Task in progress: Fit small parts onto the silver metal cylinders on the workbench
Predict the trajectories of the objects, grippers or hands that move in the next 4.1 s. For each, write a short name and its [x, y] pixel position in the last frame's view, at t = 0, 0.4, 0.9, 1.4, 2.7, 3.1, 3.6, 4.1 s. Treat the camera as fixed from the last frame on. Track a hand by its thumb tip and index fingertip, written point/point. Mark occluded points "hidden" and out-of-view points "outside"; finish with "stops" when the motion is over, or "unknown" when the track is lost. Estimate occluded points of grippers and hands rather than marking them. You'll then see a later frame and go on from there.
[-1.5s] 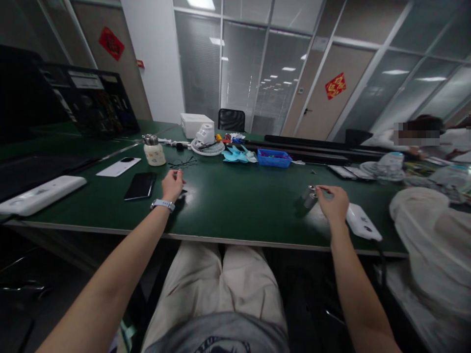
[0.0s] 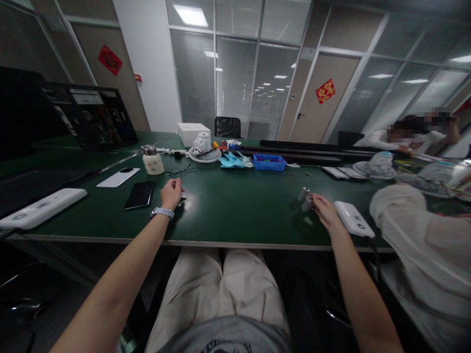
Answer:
silver metal cylinder: [308, 203] [308, 203] [308, 203] [314, 194] [223, 189] stops
left hand: [180, 179]/[182, 183] [180, 179]/[182, 184] [181, 179]/[182, 184] [181, 180]/[182, 184] [217, 186]/[217, 185] [208, 183]/[207, 183] [197, 183]/[196, 185] [197, 184]/[195, 187]
right hand: [311, 196]/[311, 196] [311, 196]/[308, 196] [311, 197]/[310, 193] [307, 199]/[312, 185] [214, 194]/[216, 186] [213, 195]/[216, 186] [213, 197]/[217, 186] [219, 188]/[220, 187]

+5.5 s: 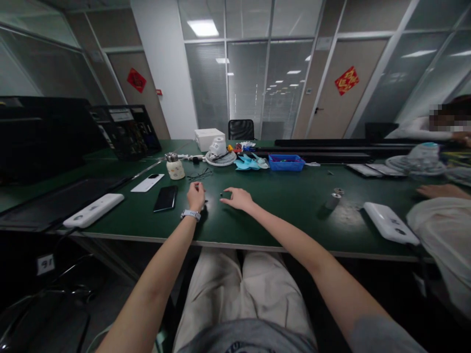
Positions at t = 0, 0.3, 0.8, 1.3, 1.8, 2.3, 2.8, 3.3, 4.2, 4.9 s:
silver metal cylinder: [339, 193] [339, 193] [339, 193] [339, 193] [339, 193] [339, 193] [333, 193] [329, 194] [256, 188] [229, 191]
small dark metal nut: [222, 195] [219, 194] [315, 178] hidden hidden hidden hidden hidden hidden hidden
left hand: [201, 183]/[201, 183] [200, 184]/[200, 184] [200, 185]/[197, 183] [196, 188]/[190, 183] [197, 189]/[191, 184] [197, 189]/[193, 184] [198, 189]/[195, 184] [199, 189]/[198, 185] [219, 186]/[218, 181] [226, 184]/[228, 186]
right hand: [223, 199]/[226, 192] [218, 195]/[221, 194] [315, 179]/[314, 178] [335, 191]/[334, 190] [336, 194]/[337, 193] [322, 197]/[341, 189] [327, 193]/[335, 190] [323, 191]/[330, 192] [249, 189]/[256, 187] [224, 195]/[229, 188]

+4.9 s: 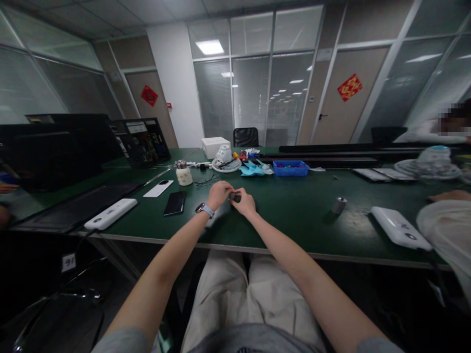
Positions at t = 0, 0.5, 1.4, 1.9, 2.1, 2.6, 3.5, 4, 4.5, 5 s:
silver metal cylinder: [235, 196] [236, 196] [262, 194] [264, 198] [262, 197] [261, 197] [263, 197] [265, 196] [260, 191] [256, 196]
left hand: [232, 190]/[234, 192] [227, 190]/[225, 185] [215, 189]/[213, 190] stops
right hand: [230, 200]/[234, 193] [232, 201]/[236, 193] [265, 187]/[256, 190] [262, 187]/[261, 192] [263, 188]/[258, 191] [265, 187]/[257, 190] [266, 189]/[259, 189] [267, 190]/[263, 190] [258, 189]/[260, 187] [250, 199]/[252, 189]

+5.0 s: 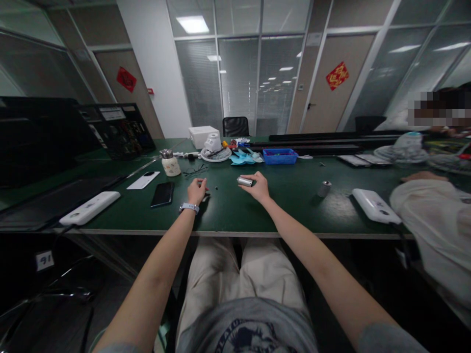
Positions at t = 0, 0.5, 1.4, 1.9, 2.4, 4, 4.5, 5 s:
silver metal cylinder: [246, 181] [244, 181] [258, 178] [309, 178] hidden [319, 179] stops
small dark metal nut: [216, 187] [216, 187] [216, 187] [216, 187] [216, 187] [219, 186] [326, 159] [318, 170]
left hand: [206, 179]/[205, 182] [206, 179]/[205, 182] [215, 186]/[210, 182] [214, 186]/[210, 183] [214, 185]/[210, 183] [208, 177]/[207, 181] unknown
right hand: [240, 186]/[242, 176] [248, 173]/[245, 179] [251, 181]/[256, 178] unknown

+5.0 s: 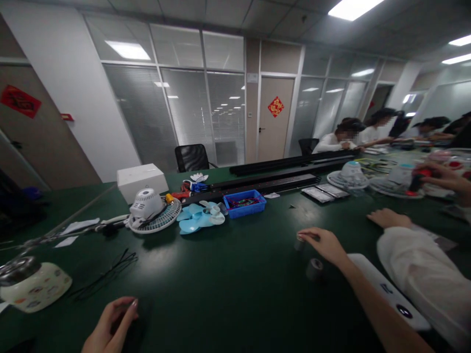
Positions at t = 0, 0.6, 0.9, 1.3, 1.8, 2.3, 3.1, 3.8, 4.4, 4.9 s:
silver metal cylinder: [314, 270] [314, 270] [314, 270] [313, 270] [187, 305] [190, 302] [257, 276] [305, 263] stops
small dark metal nut: hidden hidden hidden hidden hidden hidden outside outside outside [192, 350]
right hand: [303, 235]/[299, 235] [303, 235]/[300, 233] [315, 236]/[311, 227] [303, 280]/[301, 263] [179, 319]/[177, 307] [177, 325]/[179, 304] [250, 286]/[249, 270] [184, 349]/[186, 310] [194, 315]/[196, 289] [209, 303]/[207, 297]

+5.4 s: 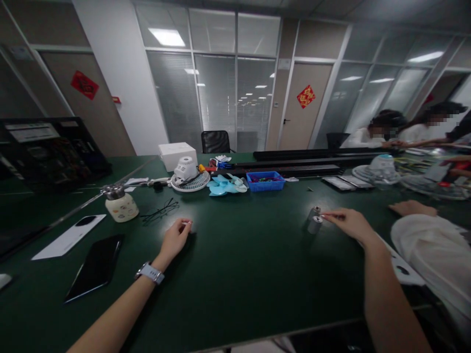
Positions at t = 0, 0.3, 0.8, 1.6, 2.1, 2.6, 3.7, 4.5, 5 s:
silver metal cylinder: [313, 214] [313, 214] [313, 214] [219, 218] [208, 228] [208, 228] [308, 210] stops
small dark metal nut: [316, 209] [316, 209] [316, 209] [218, 215] hidden hidden [195, 230] [293, 192] [309, 202]
left hand: [191, 222]/[191, 223] [192, 223]/[191, 223] [192, 224]/[192, 224] [196, 224]/[197, 220] [204, 221]/[205, 215] [195, 229]/[195, 217] [181, 218]/[186, 217] stops
right hand: [325, 214]/[323, 213] [320, 217]/[318, 215] [324, 211]/[322, 205] [215, 225]/[216, 214] [201, 233]/[205, 224] [201, 234]/[206, 223] [249, 210]/[251, 200] [290, 194]/[291, 193] [312, 201]/[313, 200]

